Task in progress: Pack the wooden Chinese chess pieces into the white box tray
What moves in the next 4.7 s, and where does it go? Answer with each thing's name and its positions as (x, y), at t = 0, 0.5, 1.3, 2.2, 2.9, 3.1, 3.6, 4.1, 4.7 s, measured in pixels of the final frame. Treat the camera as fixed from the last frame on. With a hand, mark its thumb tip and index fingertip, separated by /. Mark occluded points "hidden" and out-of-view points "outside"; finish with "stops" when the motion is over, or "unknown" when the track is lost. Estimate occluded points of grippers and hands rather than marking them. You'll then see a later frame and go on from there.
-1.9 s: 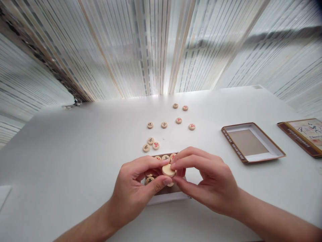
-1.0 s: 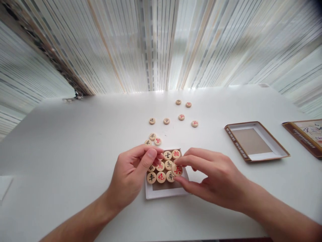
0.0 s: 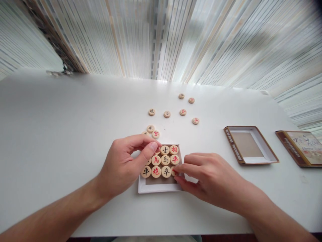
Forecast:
round wooden chess piece with red 兵: (156, 134) (156, 134) (156, 134) (156, 134) (155, 134) (156, 133) (152, 135) (164, 154) (168, 159)
left hand: (156, 144)/(161, 153) (157, 144)/(160, 154) (157, 144)/(160, 153) (144, 130)/(144, 130) (140, 130)/(144, 130) (142, 130)/(145, 131) (154, 135)/(158, 132) (163, 153)/(172, 151) (166, 159)/(177, 157)
right hand: (178, 172)/(176, 177) (174, 176)/(186, 188) (175, 172)/(182, 182) (187, 142)/(183, 147) (154, 138)/(153, 135) (155, 136)/(155, 135) (147, 145)/(151, 138) (161, 161)/(165, 154) (164, 165)/(172, 161)

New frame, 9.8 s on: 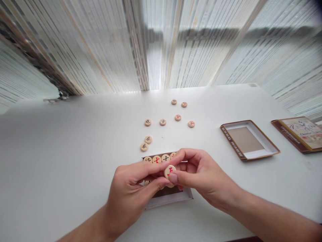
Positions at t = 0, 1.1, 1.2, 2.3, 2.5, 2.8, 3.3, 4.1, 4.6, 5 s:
round wooden chess piece with red 兵: (170, 173) (168, 165) (169, 165) (165, 163) (166, 164) (169, 166) (171, 170) (171, 169) (173, 170) (176, 173)
left hand: (170, 180)/(178, 164) (165, 168)/(171, 159) (165, 169)/(170, 160) (168, 167)/(170, 155) (170, 168)/(171, 157) (171, 171)/(172, 160) (172, 177)/(177, 161) (170, 175)/(177, 163) (168, 177)/(181, 164) (168, 179)/(182, 170)
right hand: (167, 187)/(170, 171) (169, 178)/(170, 162) (169, 178)/(169, 163) (169, 176)/(165, 157) (168, 180)/(163, 161) (169, 176)/(166, 171) (165, 192)/(166, 171) (170, 177)/(170, 174) (168, 189)/(172, 175) (166, 184)/(177, 179)

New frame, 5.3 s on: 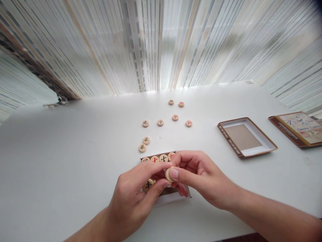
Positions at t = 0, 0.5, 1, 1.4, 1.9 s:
round wooden chess piece with red 兵: (171, 174) (167, 174) (168, 172) (171, 170) (180, 179)
left hand: (166, 180)/(176, 168) (166, 177)/(173, 168) (161, 176)/(169, 174) (157, 170)/(163, 167) (153, 163)/(158, 161)
right hand: (163, 182)/(171, 179) (163, 186)/(160, 177) (165, 181)/(159, 169) (171, 176)/(165, 168) (185, 184)/(181, 185)

